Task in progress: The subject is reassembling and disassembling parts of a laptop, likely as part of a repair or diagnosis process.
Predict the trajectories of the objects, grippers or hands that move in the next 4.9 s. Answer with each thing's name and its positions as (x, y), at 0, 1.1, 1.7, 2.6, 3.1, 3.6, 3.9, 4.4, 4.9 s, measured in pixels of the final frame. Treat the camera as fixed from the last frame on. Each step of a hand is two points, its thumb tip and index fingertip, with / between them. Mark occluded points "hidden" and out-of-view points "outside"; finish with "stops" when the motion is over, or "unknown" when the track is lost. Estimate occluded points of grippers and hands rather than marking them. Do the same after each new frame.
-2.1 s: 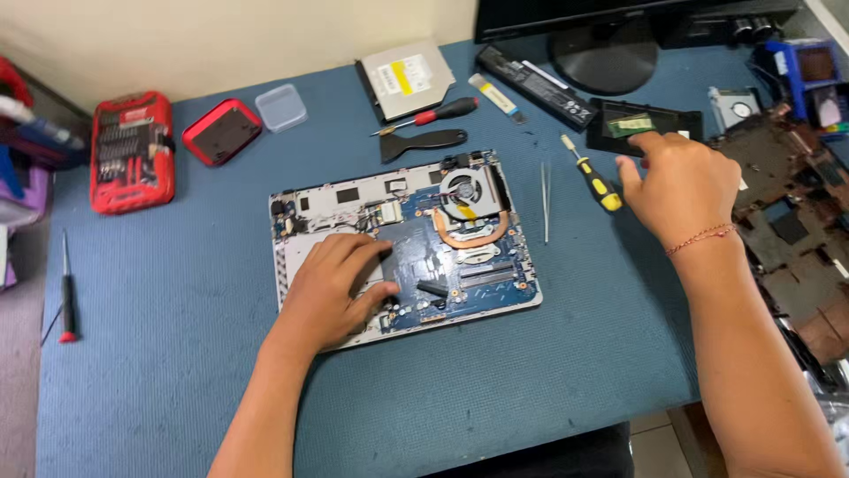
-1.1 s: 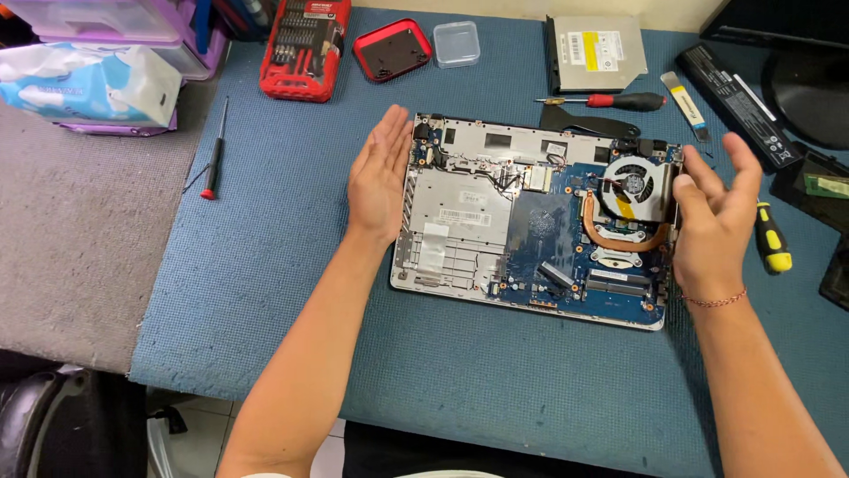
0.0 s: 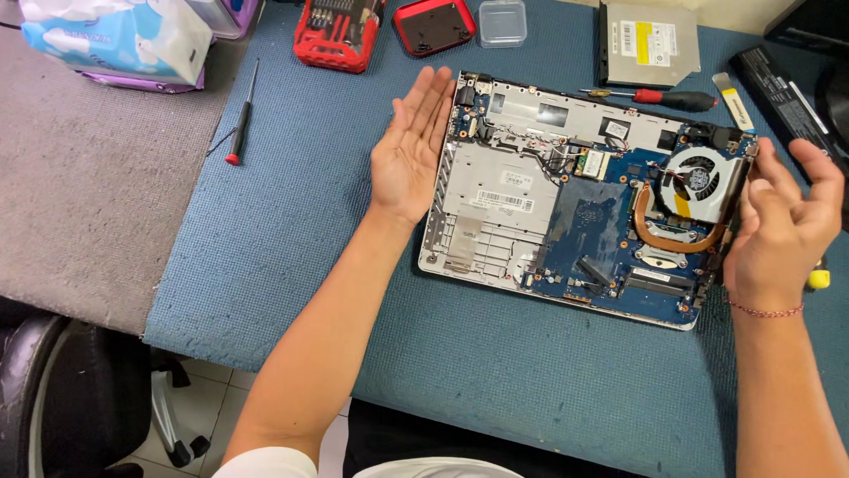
laptop with exposed motherboard: (584, 199) (568, 225) stops
left hand: (396, 99)/(430, 72) (408, 109)/(442, 93) (411, 108)/(442, 87) (462, 125)/(459, 83) (448, 120)/(449, 78) (442, 120)/(451, 84) (421, 119)/(436, 93) (424, 131)/(436, 101) (435, 126)/(439, 89)
right hand: (761, 184)/(794, 151) (706, 187)/(728, 157) (721, 183)/(733, 162) (715, 184)/(740, 154) (729, 185)/(749, 157) outside outside outside outside

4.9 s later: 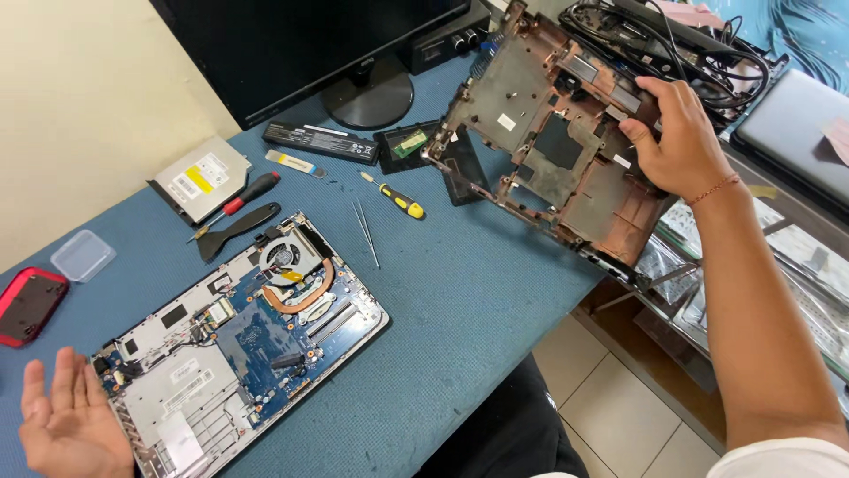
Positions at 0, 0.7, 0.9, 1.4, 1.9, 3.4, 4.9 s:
black laptop bottom case: (557, 143) (376, 243) (325, 279) (277, 310) (305, 289) (263, 273) (232, 281)
yellow and black handled tool: (397, 198) (397, 198) (397, 198) (397, 198) (397, 198) (364, 138) (188, 291)
left hand: (43, 404)/(37, 365) (46, 400)/(36, 363) (54, 395)/(19, 368) (139, 378)/(180, 364) (149, 372)/(181, 358) (105, 387)/(140, 358) (99, 386)/(134, 353)
right hand: (626, 123)/(638, 80) (450, 171)/(438, 132) (398, 200)/(378, 161) (303, 238)/(275, 202) (366, 111)/(357, 110) (352, 143)/(327, 112) (183, 282)/(155, 275)

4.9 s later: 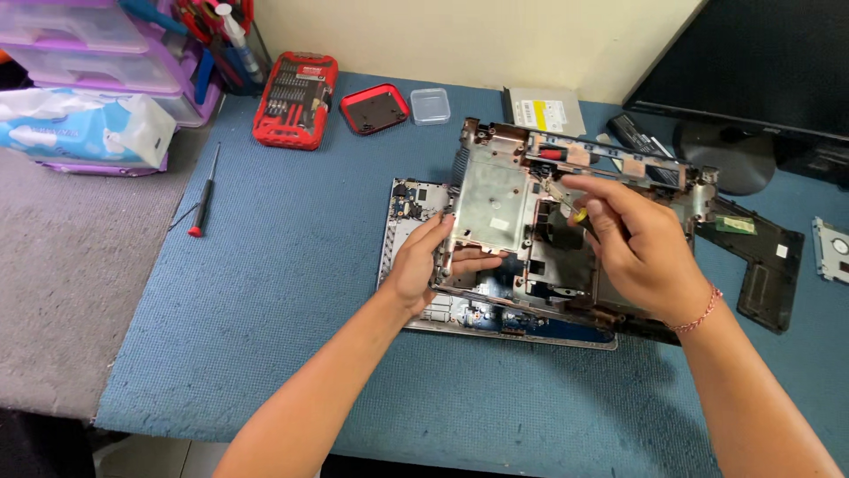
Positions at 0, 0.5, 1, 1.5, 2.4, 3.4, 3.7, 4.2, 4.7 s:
black laptop bottom case: (573, 223) (542, 179) (501, 172) (370, 154) (433, 146) (515, 233) (509, 252) (504, 258) (511, 248)
yellow and black handled tool: (576, 211) (739, 211) (669, 238) (555, 247) (699, 264) (653, 252) (639, 270) (625, 269) (672, 268)
left hand: (452, 217)/(463, 210) (408, 193)/(419, 190) (379, 206)/(422, 200) (335, 227)/(380, 202) (436, 224)/(369, 144) (411, 211)/(372, 152) (412, 225)/(392, 169) (410, 233)/(397, 180) (407, 222)/(379, 159)
right hand: (594, 206)/(569, 182) (695, 203)/(722, 215) (640, 233)/(668, 231) (523, 232)/(555, 233) (714, 259)/(690, 259) (615, 277)/(657, 279) (610, 297)/(639, 294) (602, 305)/(633, 302) (616, 301)/(667, 286)

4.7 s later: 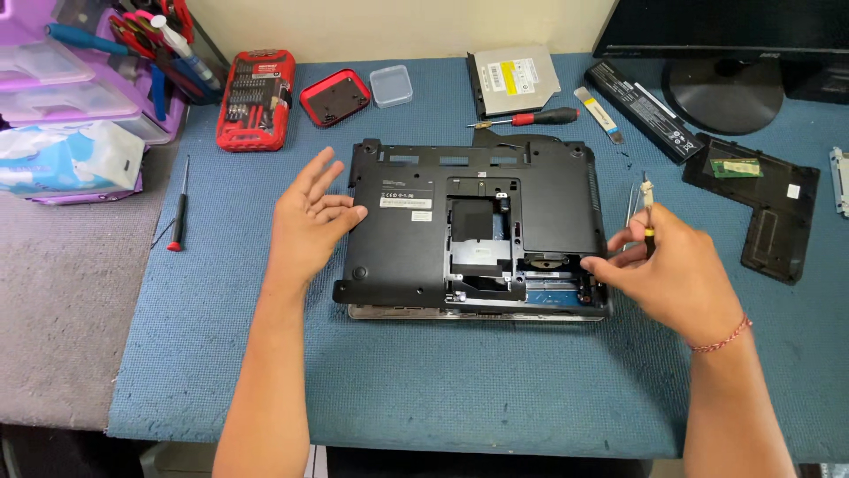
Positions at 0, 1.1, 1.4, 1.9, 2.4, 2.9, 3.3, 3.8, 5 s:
black laptop bottom case: (472, 226) (458, 142) (464, 142) (463, 142) (464, 143) (464, 142) (461, 140) (461, 139) (359, 120)
yellow and black handled tool: (649, 226) (680, 186) (677, 196) (688, 206) (709, 211) (716, 228) (719, 227) (717, 226) (670, 222)
left hand: (363, 212)/(327, 151) (333, 186)/(321, 159) (334, 185)/(321, 159) (335, 186)/(322, 158) (336, 185)/(324, 158) (337, 185)/(325, 158) (333, 187)/(322, 162) (333, 187)/(322, 162) (244, 174)/(225, 148)
right hand: (591, 268)/(643, 247) (675, 185)/(655, 186) (657, 184)/(650, 176) (679, 193)/(666, 187) (719, 198)/(675, 203) (770, 198)/(697, 227) (785, 199)/(701, 231) (782, 198)/(699, 227) (695, 179)/(667, 210)

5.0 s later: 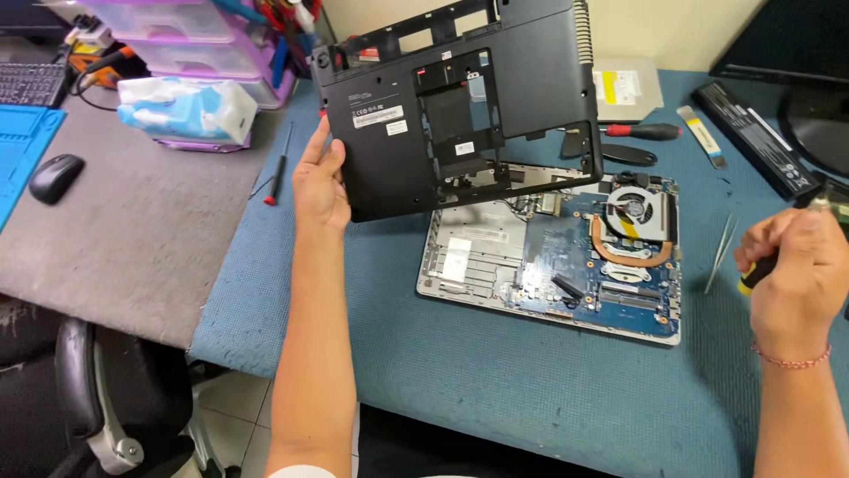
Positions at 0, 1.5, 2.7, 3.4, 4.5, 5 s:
laptop with exposed motherboard: (552, 252) (552, 252) (549, 255) (529, 209) (580, 138) hidden
black laptop bottom case: (458, 109) outside outside stops
yellow and black handled tool: (777, 255) outside (710, 269) stops
left hand: (344, 145)/(330, 119) (766, 312)/(792, 249) (428, 204)/(416, 176) (415, 125)/(416, 90) (613, 140)/(617, 47) (671, 168)/(715, 79)
right hand: (817, 214)/(774, 243) outside (660, 307)/(685, 266) (628, 271)/(643, 250) (602, 170)/(580, 163) (549, 367)/(622, 267)

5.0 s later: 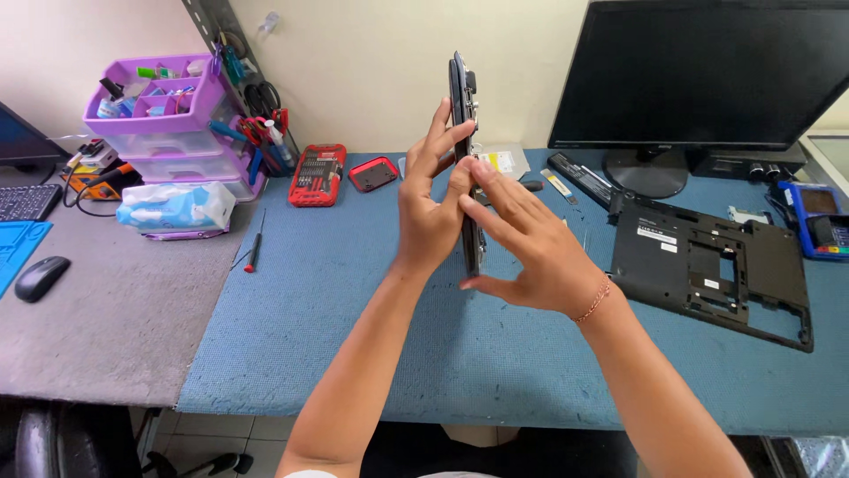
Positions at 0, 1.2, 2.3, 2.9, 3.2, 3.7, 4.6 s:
laptop with exposed motherboard: (466, 166) (495, 147) (457, 160) (458, 163) (456, 164) (462, 158) (482, 150)
left hand: (467, 161)/(470, 126) (484, 241)/(480, 196) (443, 229)/(428, 192) (420, 225)/(407, 186) (411, 221)/(395, 184) (386, 208)/(367, 175) (379, 207)/(361, 174)
right hand: (451, 284)/(455, 201) (501, 229)/(494, 167) (455, 177)/(444, 114) (471, 179)/(464, 119) (485, 177)/(473, 113) (531, 167)/(512, 106) (608, 138)/(606, 98)

